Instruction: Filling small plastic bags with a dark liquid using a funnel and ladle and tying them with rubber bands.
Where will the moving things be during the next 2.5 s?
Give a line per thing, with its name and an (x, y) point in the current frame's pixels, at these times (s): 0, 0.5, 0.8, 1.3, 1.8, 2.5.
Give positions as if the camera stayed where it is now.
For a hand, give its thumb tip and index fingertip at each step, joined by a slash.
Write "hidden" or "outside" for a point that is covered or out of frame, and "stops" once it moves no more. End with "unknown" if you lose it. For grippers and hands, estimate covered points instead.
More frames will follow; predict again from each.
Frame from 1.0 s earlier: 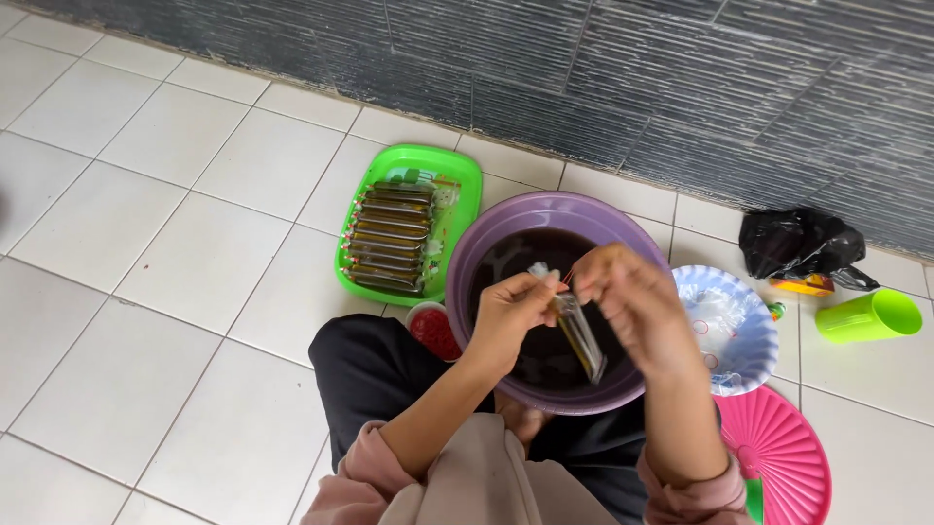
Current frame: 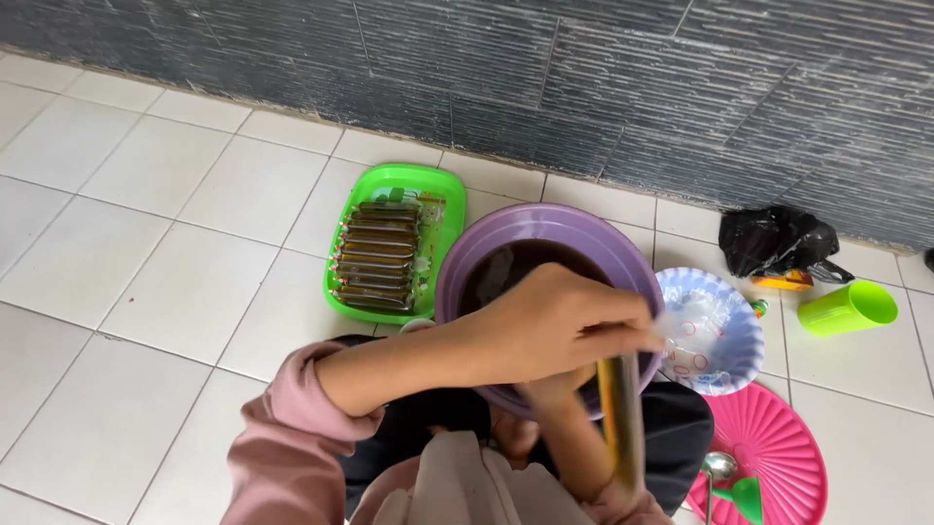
small plastic bag of dark liquid: (620, 413) (659, 396) (601, 293) (563, 333) (617, 322) (556, 280)
left hand: (646, 336)/(626, 342) (697, 327)/(656, 333) (632, 260)/(613, 270) (634, 280)/(607, 287) (617, 304)/(620, 283) (548, 278)/(557, 280)
right hand: (585, 319)/(567, 341) (533, 346)/(535, 335) (690, 373)/(673, 382) (726, 360)/(698, 380) (569, 330)/(588, 297) (525, 293)/(534, 280)

